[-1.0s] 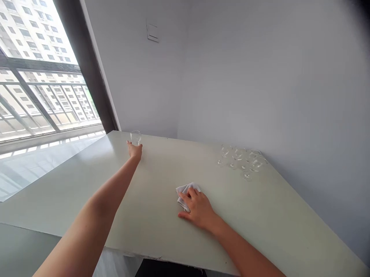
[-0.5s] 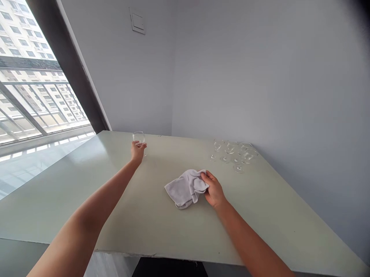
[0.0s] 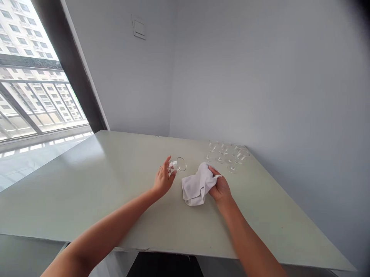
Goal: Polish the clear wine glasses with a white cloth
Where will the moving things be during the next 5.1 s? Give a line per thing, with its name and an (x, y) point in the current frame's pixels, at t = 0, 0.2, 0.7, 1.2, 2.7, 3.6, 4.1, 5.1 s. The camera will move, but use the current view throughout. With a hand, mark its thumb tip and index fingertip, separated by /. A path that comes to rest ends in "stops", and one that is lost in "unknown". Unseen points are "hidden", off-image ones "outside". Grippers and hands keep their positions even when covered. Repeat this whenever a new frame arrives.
clear wine glass: (176, 166) (179, 174) (177, 176) (179, 178) (174, 186) (162, 197) (168, 186) (182, 188)
white cloth: (198, 185) (192, 186) (183, 184) (182, 186) (184, 191) (177, 193) (191, 176) (190, 182)
left hand: (174, 171)/(170, 158) (177, 179)/(173, 163) (175, 179)/(176, 166) (177, 178)/(182, 170) (173, 183)/(169, 192) (160, 198)/(156, 204) (165, 187)/(168, 194) (177, 192)/(179, 186)
right hand: (208, 167)/(208, 168) (204, 169)/(202, 169) (180, 190)/(178, 180) (187, 179)/(180, 184) (185, 193)/(180, 196) (181, 205)/(174, 209) (197, 183)/(186, 178) (193, 175)/(188, 180)

